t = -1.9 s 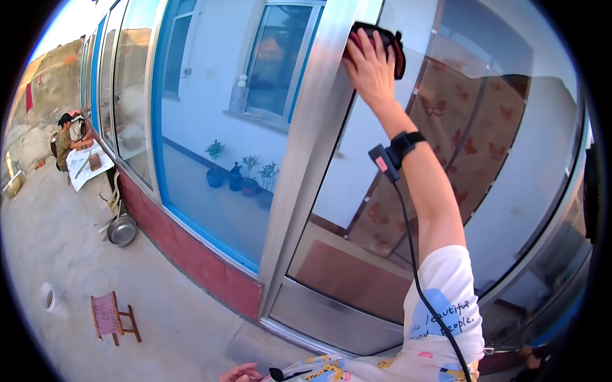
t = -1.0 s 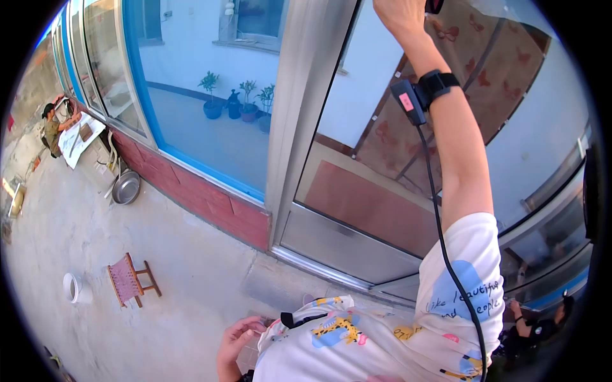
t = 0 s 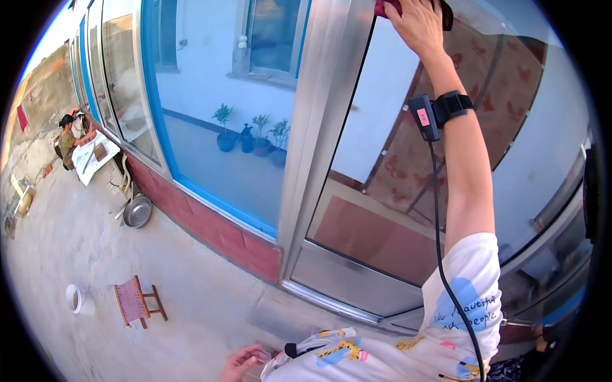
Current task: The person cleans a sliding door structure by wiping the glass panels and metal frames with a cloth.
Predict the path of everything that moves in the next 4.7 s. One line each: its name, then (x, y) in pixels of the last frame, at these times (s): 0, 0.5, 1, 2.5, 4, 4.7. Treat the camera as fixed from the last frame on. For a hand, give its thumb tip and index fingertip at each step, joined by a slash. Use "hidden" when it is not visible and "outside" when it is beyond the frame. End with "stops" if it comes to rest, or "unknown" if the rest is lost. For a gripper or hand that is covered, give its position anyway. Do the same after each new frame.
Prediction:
pink and gray cleaning cloth with black trim: (413, 10) (387, 51) (412, 2) (536, 179) (407, 222) (309, 249)
left hand: (257, 357)/(260, 346) (245, 341)/(251, 328) (260, 323)/(264, 310) (359, 331)/(357, 317) outside/(333, 372) (347, 381)/(341, 376)
right hand: (386, 11)/outside (372, 48)/(375, 21) (375, 10)/outside (536, 178)/(545, 166) (390, 225)/(386, 215) (313, 262)/(305, 256)

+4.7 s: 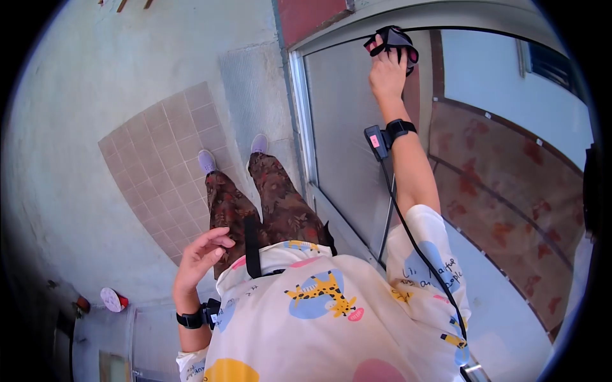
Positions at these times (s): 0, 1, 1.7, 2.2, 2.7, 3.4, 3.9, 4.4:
pink and gray cleaning cloth with black trim: (394, 48) (358, 72) (355, 107) (309, 189) (282, 176) (267, 176) (266, 177) (335, 209)
left hand: (223, 248)/(226, 227) (200, 232)/(203, 217) (199, 223)/(204, 211) (228, 184)/(232, 165) (273, 182)/(265, 175) (282, 181)/(279, 173) (264, 176)/(274, 157) (250, 180)/(259, 167)
right hand: (378, 62)/(378, 47) (348, 105)/(346, 94) (349, 134)/(347, 129) (322, 179)/(314, 173) (306, 169)/(297, 158) (289, 174)/(270, 163) (274, 178)/(266, 172) (328, 218)/(332, 211)

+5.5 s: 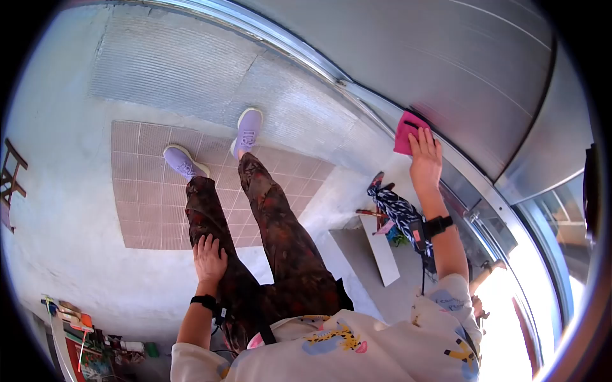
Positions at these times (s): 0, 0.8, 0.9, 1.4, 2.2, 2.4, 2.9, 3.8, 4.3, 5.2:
pink and gray cleaning cloth with black trim: (410, 133) (326, 79) (323, 71) (216, 13) (182, 6) (263, 37) (296, 91) hidden hidden hidden
right hand: (416, 152)/(412, 134) (338, 81)/(340, 80) (325, 67)/(325, 64) (203, 14)/(217, 7) (207, 17)/(198, 10) (280, 53)/(269, 39) (299, 93)/(291, 92) unknown

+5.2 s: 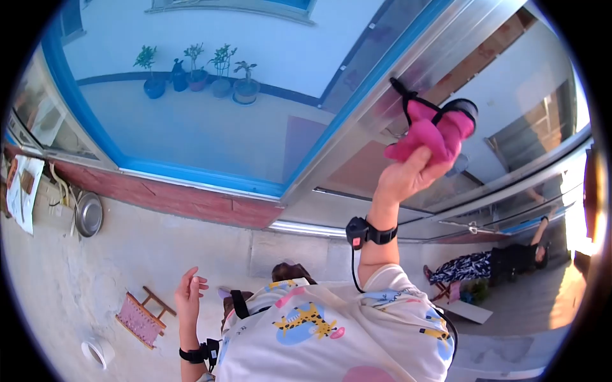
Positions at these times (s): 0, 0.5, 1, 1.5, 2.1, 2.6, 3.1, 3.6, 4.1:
pink and gray cleaning cloth with black trim: (435, 131) (423, 57) hidden hidden hidden hidden hidden hidden hidden
left hand: (196, 279)/(197, 271) (173, 266)/(176, 258) (213, 226)/(213, 213) (374, 163)/(394, 140) (410, 107)/(429, 90) (412, 105)/(423, 90) (415, 103)/(423, 92) (421, 108)/(424, 97) (419, 108)/(422, 97)
right hand: (398, 130)/(423, 114) (424, 52)/(449, 31) unknown

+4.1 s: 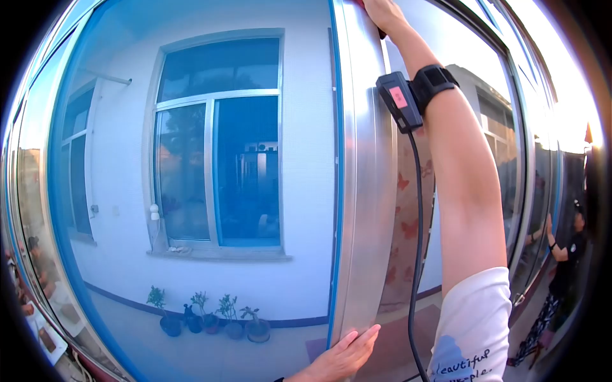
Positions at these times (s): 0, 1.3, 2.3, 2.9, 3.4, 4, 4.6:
pink and gray cleaning cloth with black trim: (363, 5) hidden (358, 360) outside outside outside outside

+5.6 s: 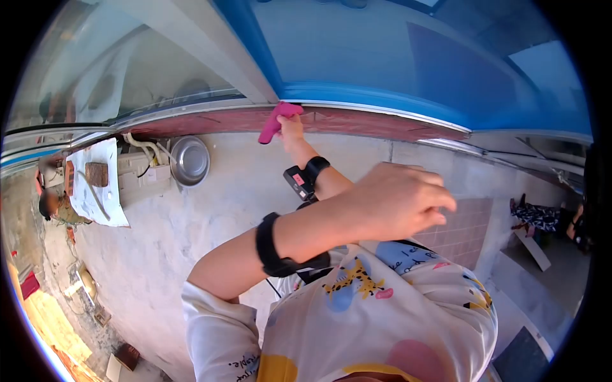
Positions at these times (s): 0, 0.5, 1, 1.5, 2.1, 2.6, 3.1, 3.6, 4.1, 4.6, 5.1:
pink and gray cleaning cloth with black trim: (278, 119) (369, 116) (387, 119) (461, 145) (343, 141) (254, 142) (258, 122) hidden hidden hidden hidden
left hand: (409, 209)/(416, 198) (234, 239)/(234, 230) (275, 211)/(277, 203) (269, 223)/(270, 217) (293, 183)/(286, 163) (243, 141)/(243, 134) (215, 146)/(204, 116) (179, 155)/(175, 138) (163, 180)/(162, 169) (159, 183)/(157, 169) (177, 162)/(173, 149)
right hand: (269, 115)/(274, 109) (366, 109)/(364, 106) (401, 113)/(398, 112) (461, 139)/(465, 138) (365, 138)/(349, 133) (304, 113)/(265, 127) (261, 130)/(267, 98) unknown

